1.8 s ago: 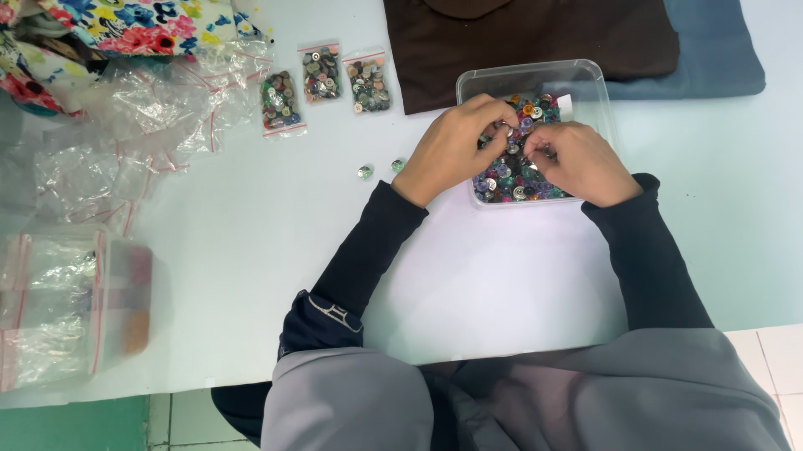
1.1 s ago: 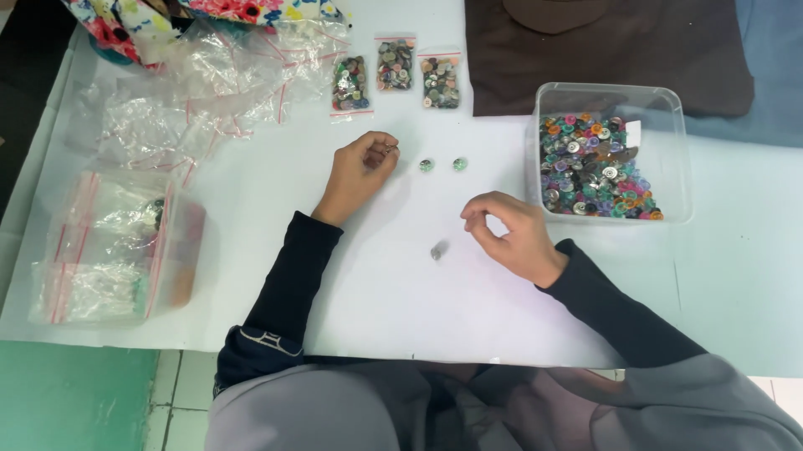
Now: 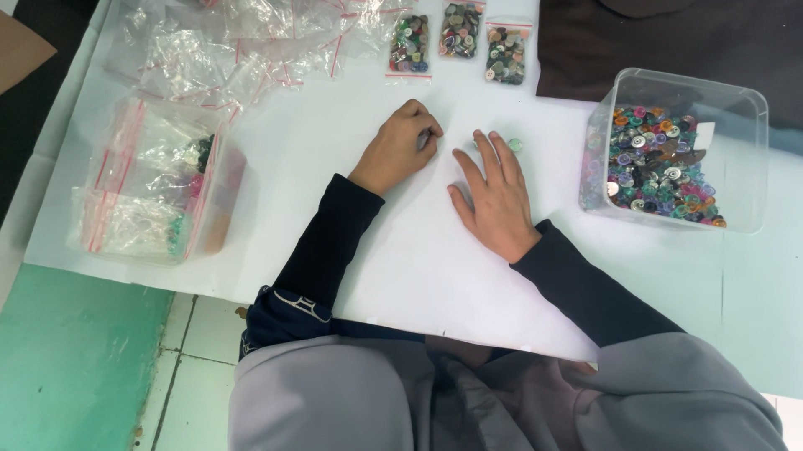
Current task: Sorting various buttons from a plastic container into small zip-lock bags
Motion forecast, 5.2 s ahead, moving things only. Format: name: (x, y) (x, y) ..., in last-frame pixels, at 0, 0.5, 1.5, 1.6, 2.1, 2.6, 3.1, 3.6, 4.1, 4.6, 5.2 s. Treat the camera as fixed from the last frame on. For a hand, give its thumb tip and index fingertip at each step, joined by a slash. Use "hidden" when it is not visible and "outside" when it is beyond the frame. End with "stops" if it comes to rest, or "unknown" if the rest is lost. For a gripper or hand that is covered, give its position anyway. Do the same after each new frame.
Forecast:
shiny silver-green button: (434, 133) (428, 131) (417, 128) (415, 131) stops
shiny silver-green button: hidden hidden (514, 152) (471, 143) (439, 137) stops
left hand: (432, 139)/(437, 136) (422, 138)/(420, 132) (413, 140)/(420, 126) (413, 141)/(420, 126) (409, 140)/(412, 137) (478, 155)/(483, 133) (622, 164)/(616, 172) (614, 158)/(610, 176) (657, 138)/(671, 138) (680, 109)/(685, 134) (681, 128)/(677, 141)
right hand: (453, 184)/(457, 154) (458, 183)/(465, 144) (528, 151)/(514, 145) (476, 157)/(469, 137) (446, 143)/(443, 139) (539, 154)/(543, 133) (623, 210)/(625, 171) (624, 181)/(631, 148) (688, 154)/(681, 114) (730, 119)/(697, 109) (704, 127)/(695, 118)

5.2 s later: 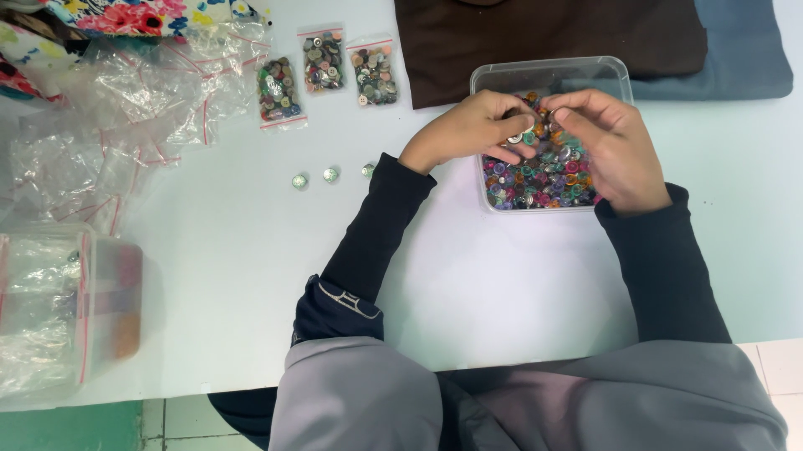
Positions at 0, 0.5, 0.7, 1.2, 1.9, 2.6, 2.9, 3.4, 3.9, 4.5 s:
round silver button: (524, 124) (536, 117) (537, 119) (543, 146) (358, 204) (368, 192) stops
small greenish metallic button: hidden (550, 120) (550, 120) (564, 103) (388, 241) (400, 180) (399, 180) (403, 179) stops
handful of colorful buttons: (532, 128) (520, 116) (518, 119) hidden hidden hidden hidden hidden hidden (544, 135)
left hand: (536, 120)/(542, 130) (542, 116)/(539, 96) (538, 120)/(535, 117) (536, 150)/(541, 144) (363, 206)/(368, 195) (368, 198)/(364, 193) (367, 196)/(364, 190) (419, 193)/(418, 176) (513, 166)/(512, 162) (525, 155)/(522, 135)
right hand: (558, 113)/(547, 106) (553, 115)/(542, 111) (552, 116)/(541, 109) (573, 98)/(565, 96) (397, 240)/(386, 240) (402, 189)/(400, 184) (404, 190)/(401, 183) (451, 202)/(439, 200) (512, 210)/(515, 145) (542, 149)/(532, 131)

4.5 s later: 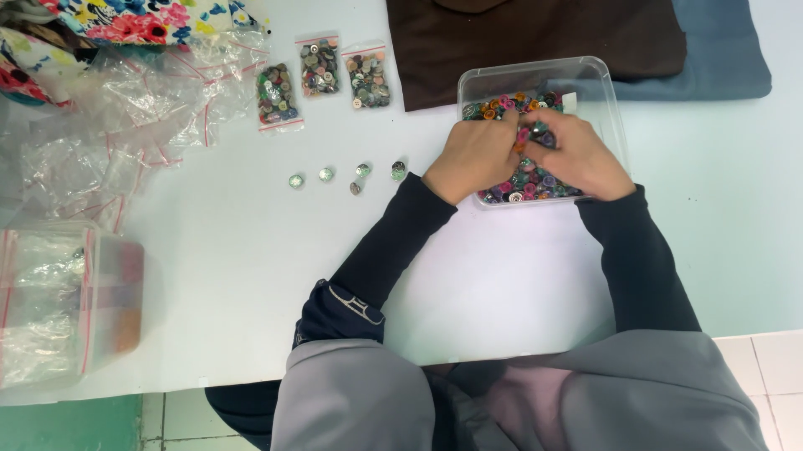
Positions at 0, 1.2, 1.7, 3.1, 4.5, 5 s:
handful of colorful buttons: (529, 133) (543, 114) stops
left hand: (512, 153)/(508, 133) (518, 132)/(522, 118) (533, 131)/(532, 116) (528, 129)/(532, 93) (524, 125)/(532, 104) (526, 126)/(532, 106)
right hand: (527, 146)/(517, 130) (545, 128)/(542, 91) (558, 109)/(539, 89) (556, 117)/(542, 90) (571, 106)/(546, 80) (550, 125)/(541, 82)

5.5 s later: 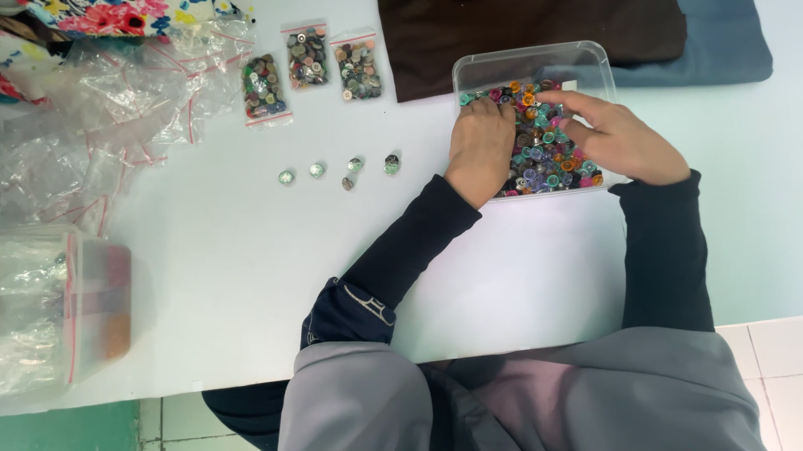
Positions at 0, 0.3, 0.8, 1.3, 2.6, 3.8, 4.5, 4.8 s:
handful of colorful buttons: (536, 118) (534, 125) (531, 137) (531, 154) (526, 158) (547, 106) (545, 100) (544, 99)
left hand: (498, 153)/(499, 115) (501, 154)/(506, 115) (512, 178)/(522, 139) (498, 193)/(511, 123) (506, 178)/(497, 152) (539, 89)/(537, 98) (534, 87)/(541, 90) (528, 78)/(541, 85)
right hand: (565, 120)/(538, 96) (545, 158)/(532, 112) (526, 169)/(522, 114) (508, 192)/(520, 109) (502, 183)/(511, 143) (565, 92)/(546, 77) (571, 104)/(548, 64) (581, 99)/(547, 66)

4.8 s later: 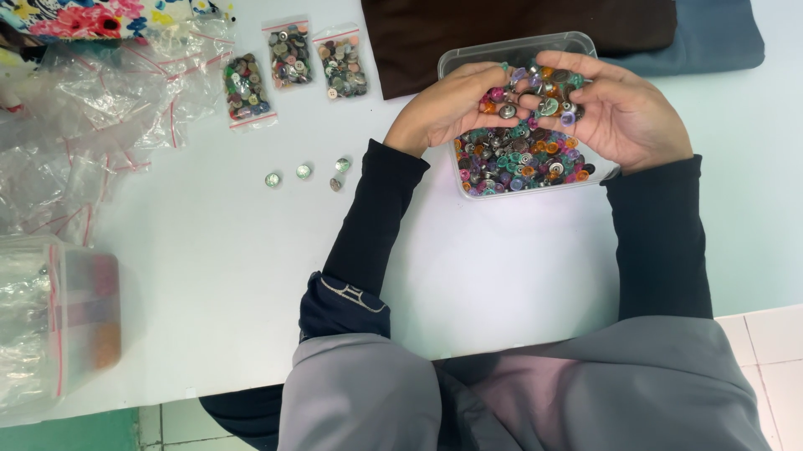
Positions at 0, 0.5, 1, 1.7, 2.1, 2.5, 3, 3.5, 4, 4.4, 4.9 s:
left hand: (518, 74)/(532, 81) (509, 88)/(532, 72) (525, 118)/(537, 80) (527, 75)/(521, 89) (525, 132)/(537, 88) (492, 165)/(500, 175) (496, 156)/(500, 163) (494, 152)/(497, 149) (509, 157)/(503, 159) (543, 167)/(514, 194) (522, 211)/(490, 194)
right hand: (573, 95)/(538, 61) (576, 98)/(551, 46) (573, 79)/(551, 58) (558, 79)/(543, 77) (557, 120)/(536, 91) (523, 157)/(532, 182) (508, 176)/(499, 170) (524, 148)/(509, 102) (524, 149)/(518, 181) (543, 178)/(516, 166) (543, 169)/(529, 178)

